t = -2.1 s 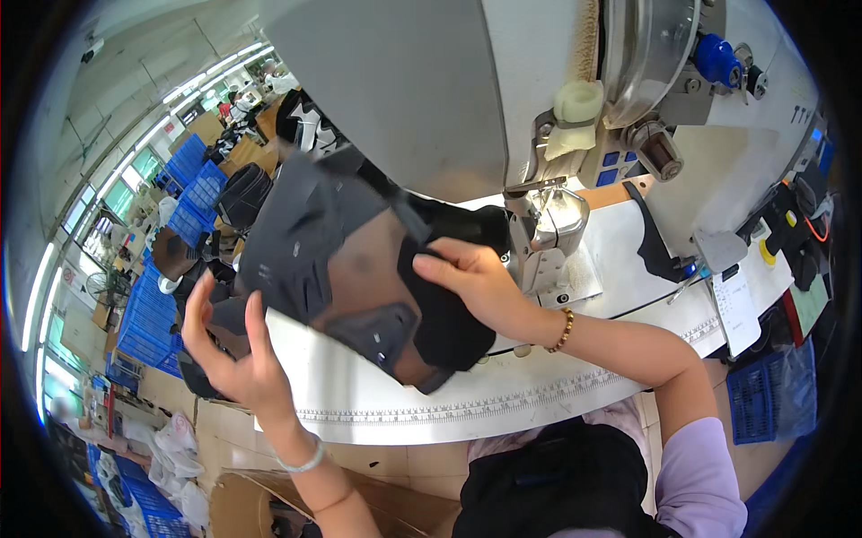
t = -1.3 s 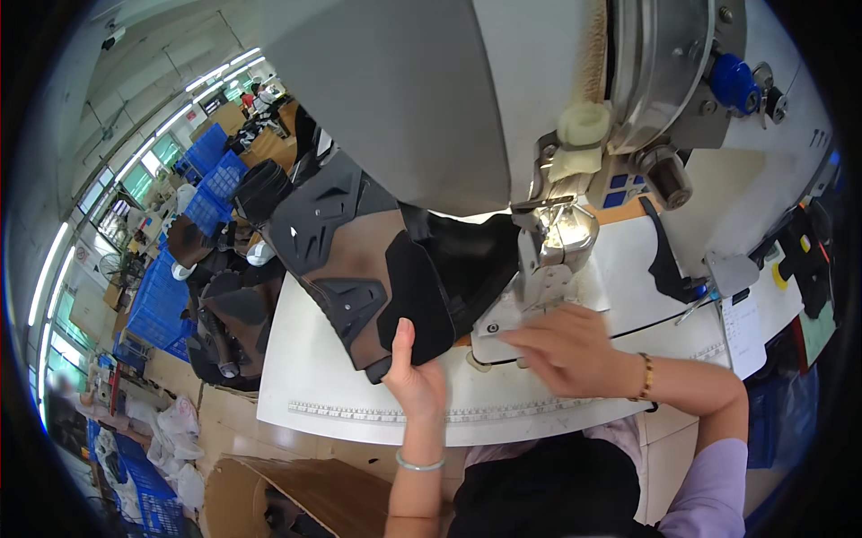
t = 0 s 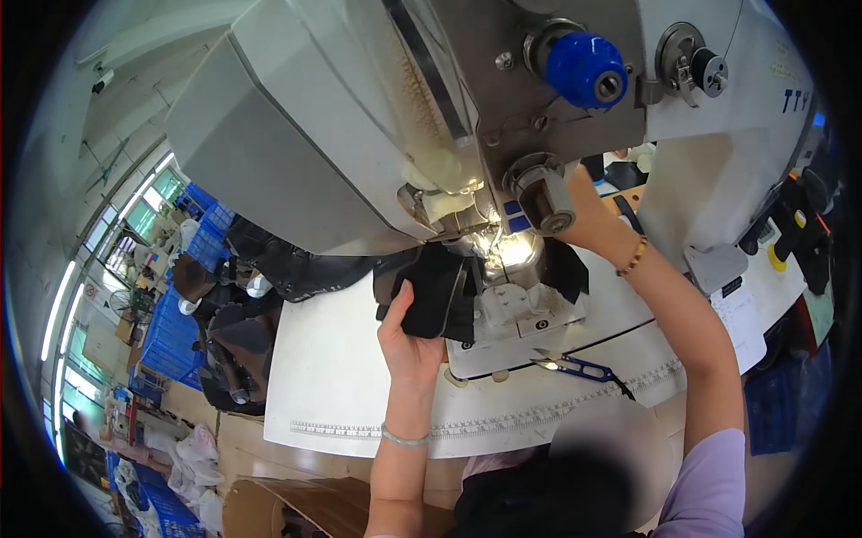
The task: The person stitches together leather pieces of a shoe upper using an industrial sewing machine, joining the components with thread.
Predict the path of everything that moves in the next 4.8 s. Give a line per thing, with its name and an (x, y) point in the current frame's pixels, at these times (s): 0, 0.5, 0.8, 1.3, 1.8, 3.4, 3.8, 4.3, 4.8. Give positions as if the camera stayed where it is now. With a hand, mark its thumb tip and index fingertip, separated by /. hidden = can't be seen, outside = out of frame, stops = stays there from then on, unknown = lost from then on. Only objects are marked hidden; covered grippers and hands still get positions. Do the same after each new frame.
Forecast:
black and brown shoe upper: (428, 289) (439, 294) (443, 302) (445, 317) (449, 320) (448, 312) (437, 308) (455, 307) (459, 303)
left hand: (402, 287)/(411, 264) (415, 296)/(428, 274) (436, 325)/(447, 303) (455, 356)/(464, 327) (466, 361)/(464, 331) (481, 376)/(486, 352) (505, 378)/(510, 315) (491, 388)/(502, 311) (449, 360)/(473, 296)
right hand: (522, 209)/(530, 186) (545, 237)/(541, 222) (542, 236)/(541, 227) (547, 240)/(540, 230) (548, 245)/(537, 232) (554, 240)/(551, 233) (514, 306)/(520, 311) (501, 305)/(492, 302) (499, 302)/(485, 303)

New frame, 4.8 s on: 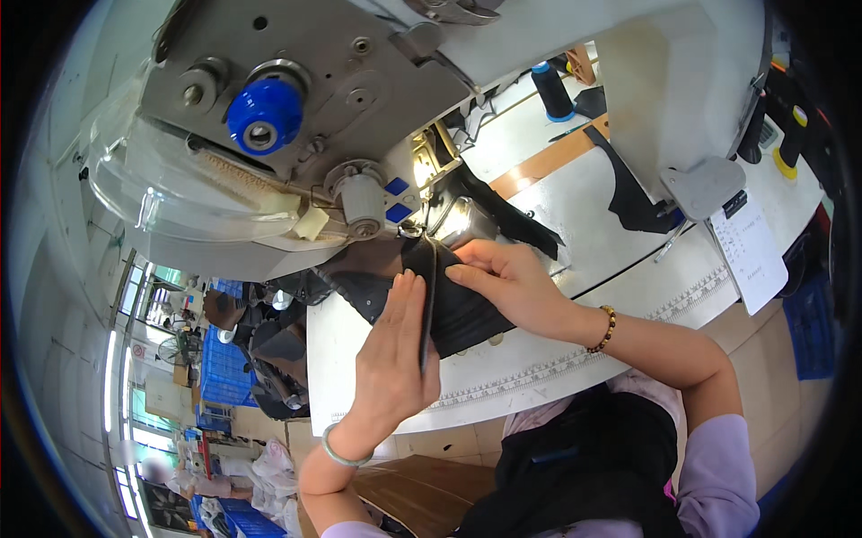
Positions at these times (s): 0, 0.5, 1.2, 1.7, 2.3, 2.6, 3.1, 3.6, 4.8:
black and brown shoe upper: (411, 285) (393, 287) (392, 294) (397, 293) (396, 285) (398, 282) (409, 284) (405, 279) (399, 286)
left hand: (417, 340)/(415, 279) (448, 337)/(438, 280) (453, 323)/(452, 279) (454, 319)/(451, 284) (438, 319)/(440, 281) (430, 316)/(437, 281) (434, 309)/(420, 277) (416, 301)/(404, 271) (419, 340)/(417, 284)
right hand: (452, 275)/(443, 278) (457, 282)/(449, 275) (508, 202)/(487, 182) (513, 217)/(471, 202) (508, 215)/(474, 200) (501, 223)/(468, 202) (500, 218)/(465, 196) (506, 219)/(467, 195) (515, 234)/(495, 220)

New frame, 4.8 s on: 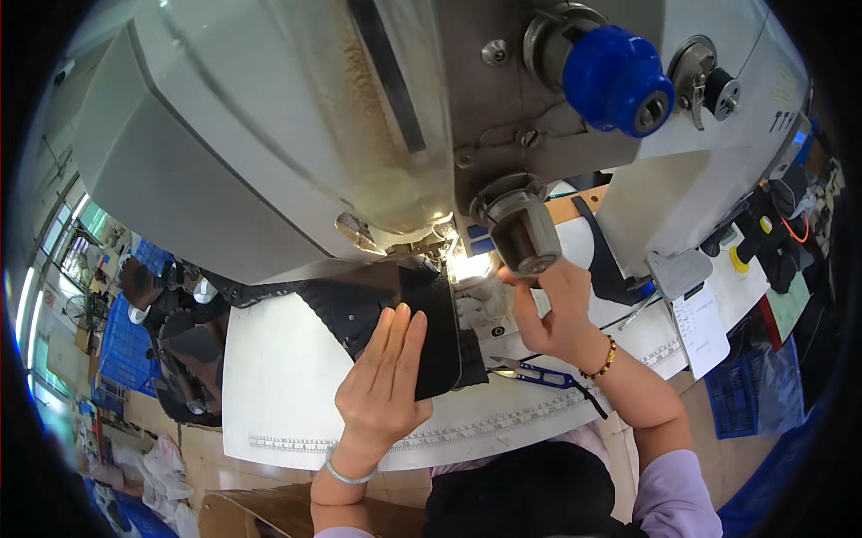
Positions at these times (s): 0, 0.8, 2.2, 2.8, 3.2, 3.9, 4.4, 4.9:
left hand: (401, 378)/(416, 318) (405, 369)/(430, 344) (430, 370)/(425, 302) (432, 367)/(430, 302) (405, 367)/(400, 335) (415, 359)/(442, 338) (429, 362)/(454, 342) (430, 362)/(450, 341)
right hand: (525, 285)/(513, 268) (486, 363)/(458, 354) (459, 358)/(457, 353) (470, 336)/(462, 329) (469, 341)/(455, 333) (489, 335)/(462, 332) (482, 331)/(456, 336) (477, 320)/(462, 336)

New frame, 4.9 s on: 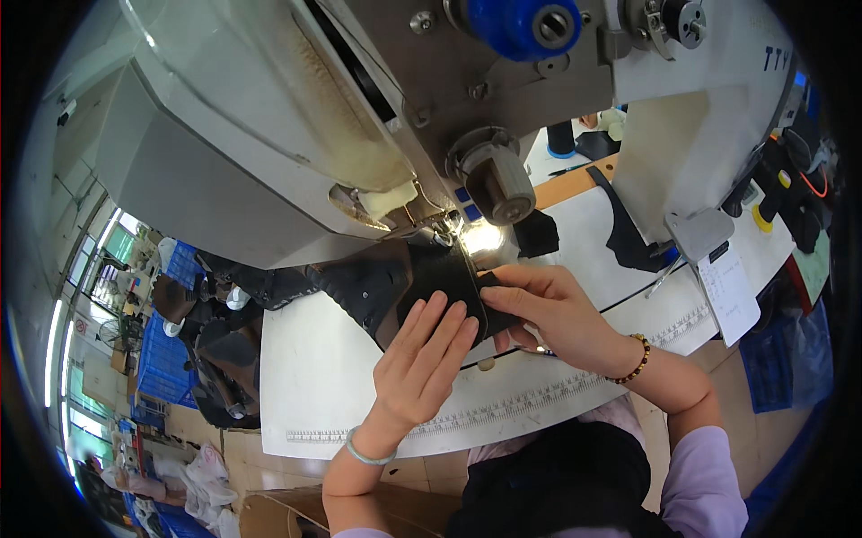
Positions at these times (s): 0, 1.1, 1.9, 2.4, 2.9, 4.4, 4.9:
blue thread snips: (541, 350) (541, 350) (541, 350) (553, 344) (538, 265) (511, 243) (547, 266)
left hand: (450, 340)/(467, 317) (443, 341)/(469, 326) (447, 305)/(462, 289) (452, 295)/(461, 275) (439, 295)/(443, 267) (457, 288)/(455, 282) (462, 290)/(462, 282)
right hand: (490, 293)/(478, 311) (487, 314)/(501, 287) (487, 282)/(503, 263) (566, 365)/(567, 345) (549, 280)/(545, 237) (542, 260)/(524, 224) (557, 281)/(543, 236)

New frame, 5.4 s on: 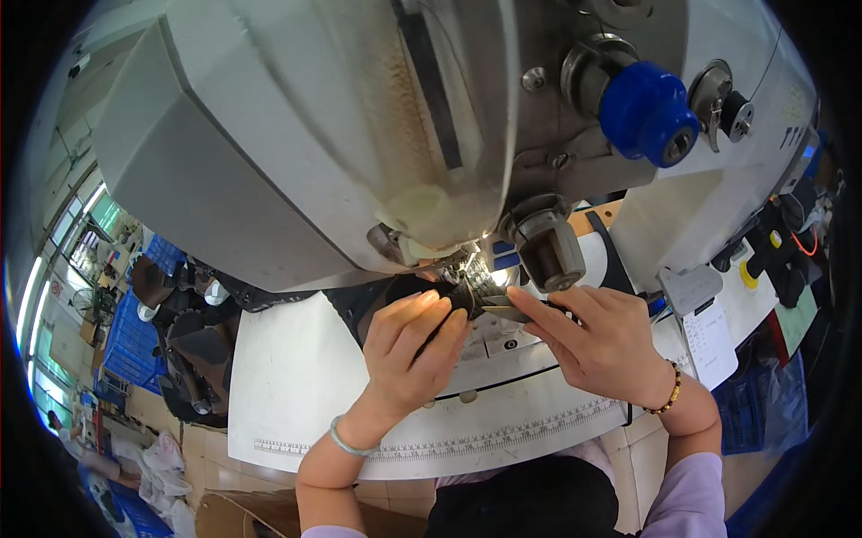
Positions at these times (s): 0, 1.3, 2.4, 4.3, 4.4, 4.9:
black and brown shoe upper: (391, 303) (395, 303) (387, 310) (374, 360) (370, 353) (364, 353)
blue thread snips: (523, 315) (514, 300) (498, 292) (497, 402) (499, 397) (479, 353)
left hand: (458, 326)/(462, 316) (417, 332)/(430, 300) (406, 325)/(436, 298) (433, 345)/(424, 283) (430, 348)/(419, 285) (415, 344)/(413, 287)
right hand: (540, 333)/(518, 293) (532, 324)/(524, 284) (519, 323)/(511, 289) (438, 383)/(468, 391) (441, 380)/(464, 385) (437, 339)/(429, 336)

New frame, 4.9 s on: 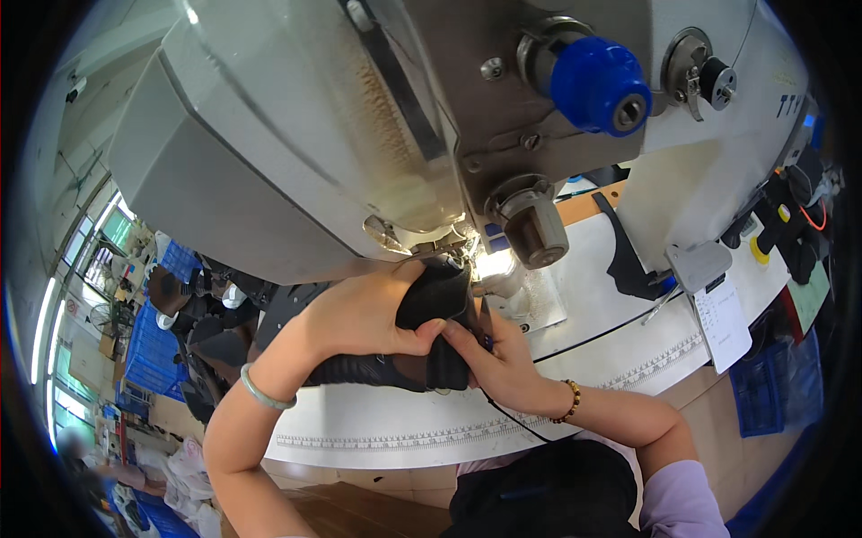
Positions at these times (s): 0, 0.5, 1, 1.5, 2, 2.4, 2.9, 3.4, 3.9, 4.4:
black and brown shoe upper: (377, 343) (386, 333) (385, 343) (386, 347) (387, 362) (387, 356) (381, 360) (380, 354) stops
blue thread snips: (485, 336) (480, 335) (486, 350) (498, 326) (521, 329) (512, 335) (518, 331) (626, 348) stops
left hand: (427, 332)/(423, 276) (431, 335)/(440, 274) (446, 330)/(424, 284) (454, 339)/(435, 286) (465, 335)/(438, 295) (460, 334)/(434, 268) (463, 327)/(430, 279) (456, 330)/(412, 261) (415, 405)/(425, 351) (416, 403)/(430, 353)
right hand: (446, 326)/(439, 323) (444, 341)/(445, 340) (447, 348)/(446, 336) (468, 327)/(452, 318) (484, 328)/(467, 323) (475, 336)/(461, 322) (484, 331)/(469, 319) (552, 364)/(555, 322) (477, 394)/(484, 385) (480, 392)/(467, 379)

